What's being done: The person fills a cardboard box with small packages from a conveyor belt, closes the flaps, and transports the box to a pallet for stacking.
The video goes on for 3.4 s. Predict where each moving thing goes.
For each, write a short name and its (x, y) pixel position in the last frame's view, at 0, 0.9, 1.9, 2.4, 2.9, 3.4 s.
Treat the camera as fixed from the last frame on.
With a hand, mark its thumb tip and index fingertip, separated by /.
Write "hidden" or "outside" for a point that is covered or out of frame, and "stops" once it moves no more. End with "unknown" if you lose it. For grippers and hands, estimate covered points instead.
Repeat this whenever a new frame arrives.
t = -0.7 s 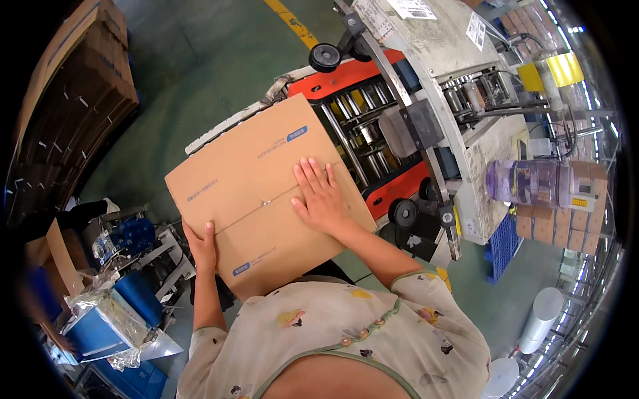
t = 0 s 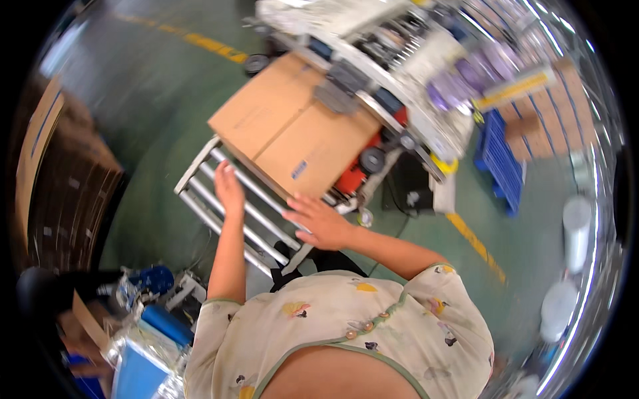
brown cardboard box with blue labels: (295, 128) (295, 128) (295, 128) (295, 128) (295, 128) (329, 60)
left hand: (231, 168)/(230, 162) (461, 263)/(460, 264) (501, 166)/(497, 164) (485, 134)/(482, 136) (474, 68)/(470, 67) (425, 55)/(418, 62)
right hand: (303, 230)/(294, 210) (430, 313)/(424, 315) (497, 229)/(496, 229) (498, 141)/(496, 143) (489, 106)/(488, 107) (459, 61)/(458, 62)

